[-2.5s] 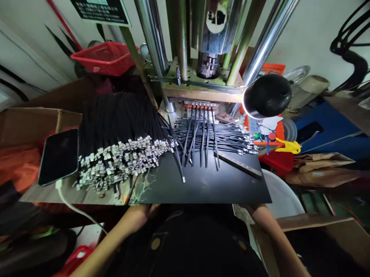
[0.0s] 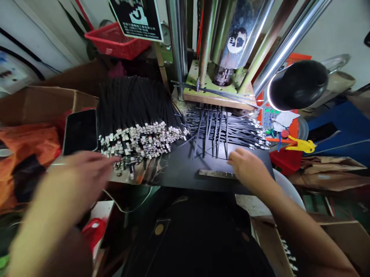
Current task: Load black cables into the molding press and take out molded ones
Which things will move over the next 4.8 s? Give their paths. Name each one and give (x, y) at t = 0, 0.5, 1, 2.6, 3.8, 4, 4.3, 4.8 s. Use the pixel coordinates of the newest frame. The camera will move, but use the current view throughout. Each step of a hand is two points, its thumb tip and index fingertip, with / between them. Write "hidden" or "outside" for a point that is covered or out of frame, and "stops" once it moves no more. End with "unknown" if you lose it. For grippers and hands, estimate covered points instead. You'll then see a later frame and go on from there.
slotted metal jig bar: (220, 175) (223, 174) hidden (205, 178) (209, 175) (215, 175) (214, 176) (203, 176)
bunch of black cables: hidden hidden hidden (209, 201) (214, 194) (218, 194) (219, 193) (211, 197)
right hand: (230, 158)/(230, 162) (239, 175)/(236, 176) (233, 179)/(229, 183) (243, 175)/(238, 177) (222, 175)/(220, 178) (221, 176)/(220, 180) (222, 175)/(222, 179) (217, 176)/(213, 176)

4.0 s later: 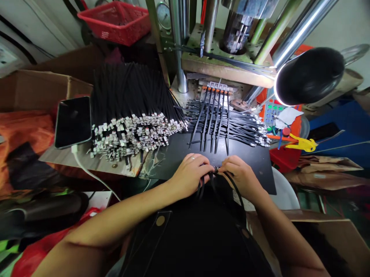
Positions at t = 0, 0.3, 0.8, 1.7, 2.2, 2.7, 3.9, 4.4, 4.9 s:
slotted metal jig bar: (213, 170) (212, 171) (201, 171) (205, 170) (205, 170) (212, 170) (207, 172) stops
slotted metal jig bar: (216, 91) (216, 91) (216, 91) (216, 91) (216, 91) (216, 91) hidden (241, 152) hidden
bunch of black cables: (211, 122) (211, 122) (211, 122) (211, 122) (211, 122) (211, 122) hidden (232, 165) (232, 149)
bunch of black cables: (215, 189) (215, 188) (207, 191) (207, 191) (207, 191) (209, 192) hidden hidden hidden
left hand: (210, 174)/(213, 171) (208, 175)/(211, 169) (190, 175)/(191, 169) (189, 129)/(188, 134) unknown
right hand: (218, 171)/(218, 175) (220, 170)/(219, 174) (214, 171)/(211, 171) (233, 146)/(228, 147) unknown

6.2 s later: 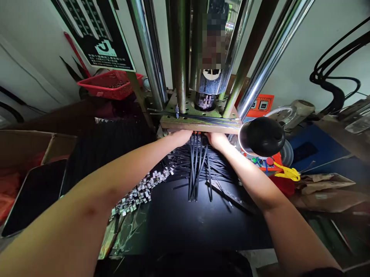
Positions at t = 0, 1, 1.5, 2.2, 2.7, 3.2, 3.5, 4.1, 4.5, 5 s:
slotted metal jig bar: (229, 198) (229, 198) (229, 198) (232, 202) (218, 232) (189, 235) (189, 235) (189, 235) (189, 235) (195, 230)
bunch of black cables: (198, 168) (185, 199) stops
left hand: (195, 134)/(195, 130) (158, 216)/(179, 205) (149, 246)/(153, 236) (155, 275)/(163, 269) (178, 242)/(184, 221) (143, 176)/(152, 175) (118, 204)/(137, 195) unknown
right hand: (206, 132)/(204, 129) (244, 210)/(233, 209) (242, 244)/(240, 235) (243, 227)/(238, 218) (243, 238)/(237, 230) (155, 162)/(166, 174) (161, 169)/(172, 176) (268, 193)/(268, 191) (224, 244)/(217, 247) (202, 229)/(199, 233)

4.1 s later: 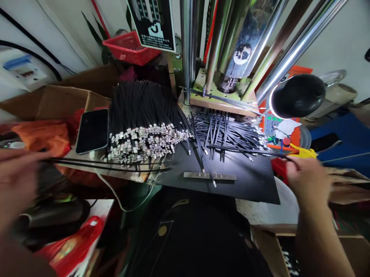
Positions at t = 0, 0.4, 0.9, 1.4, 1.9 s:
right hand: (282, 162)/(281, 162) (236, 189)/(229, 190) (218, 177)/(216, 179) (224, 179)/(219, 180) (226, 179)/(218, 183)

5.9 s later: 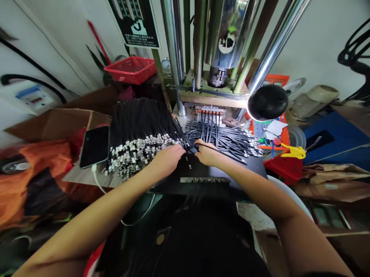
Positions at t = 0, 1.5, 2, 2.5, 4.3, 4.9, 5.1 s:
slotted metal jig bar: (208, 112) hidden hidden (236, 160) (242, 164) stops
bunch of black cables: (209, 133) hidden hidden (230, 169) hidden hidden hidden
bunch of black cables: (202, 200) hidden hidden hidden (209, 143) stops
right hand: (196, 154)/(195, 147) (234, 137)/(235, 137) unknown

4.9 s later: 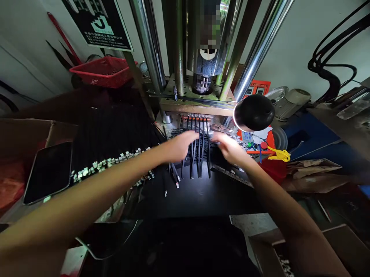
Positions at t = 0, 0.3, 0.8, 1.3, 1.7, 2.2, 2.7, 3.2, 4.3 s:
slotted metal jig bar: (232, 175) (232, 175) (232, 175) (230, 178) (198, 194) (197, 194) (196, 193) (199, 193) (193, 195)
bunch of black cables: hidden hidden hidden hidden hidden (207, 169) (219, 219) (211, 215) (199, 216)
left hand: (183, 150)/(197, 141) (144, 232)/(151, 234) (152, 215)/(154, 210) (166, 210)/(165, 209) (158, 186)/(160, 180) unknown
right hand: (221, 148)/(208, 145) (242, 225)/(236, 227) (236, 211)/(233, 202) (237, 193)/(235, 188) (204, 196)/(204, 191) (237, 177)/(233, 179) (202, 196)/(199, 198) (199, 199)/(197, 204) (192, 171)/(188, 172)

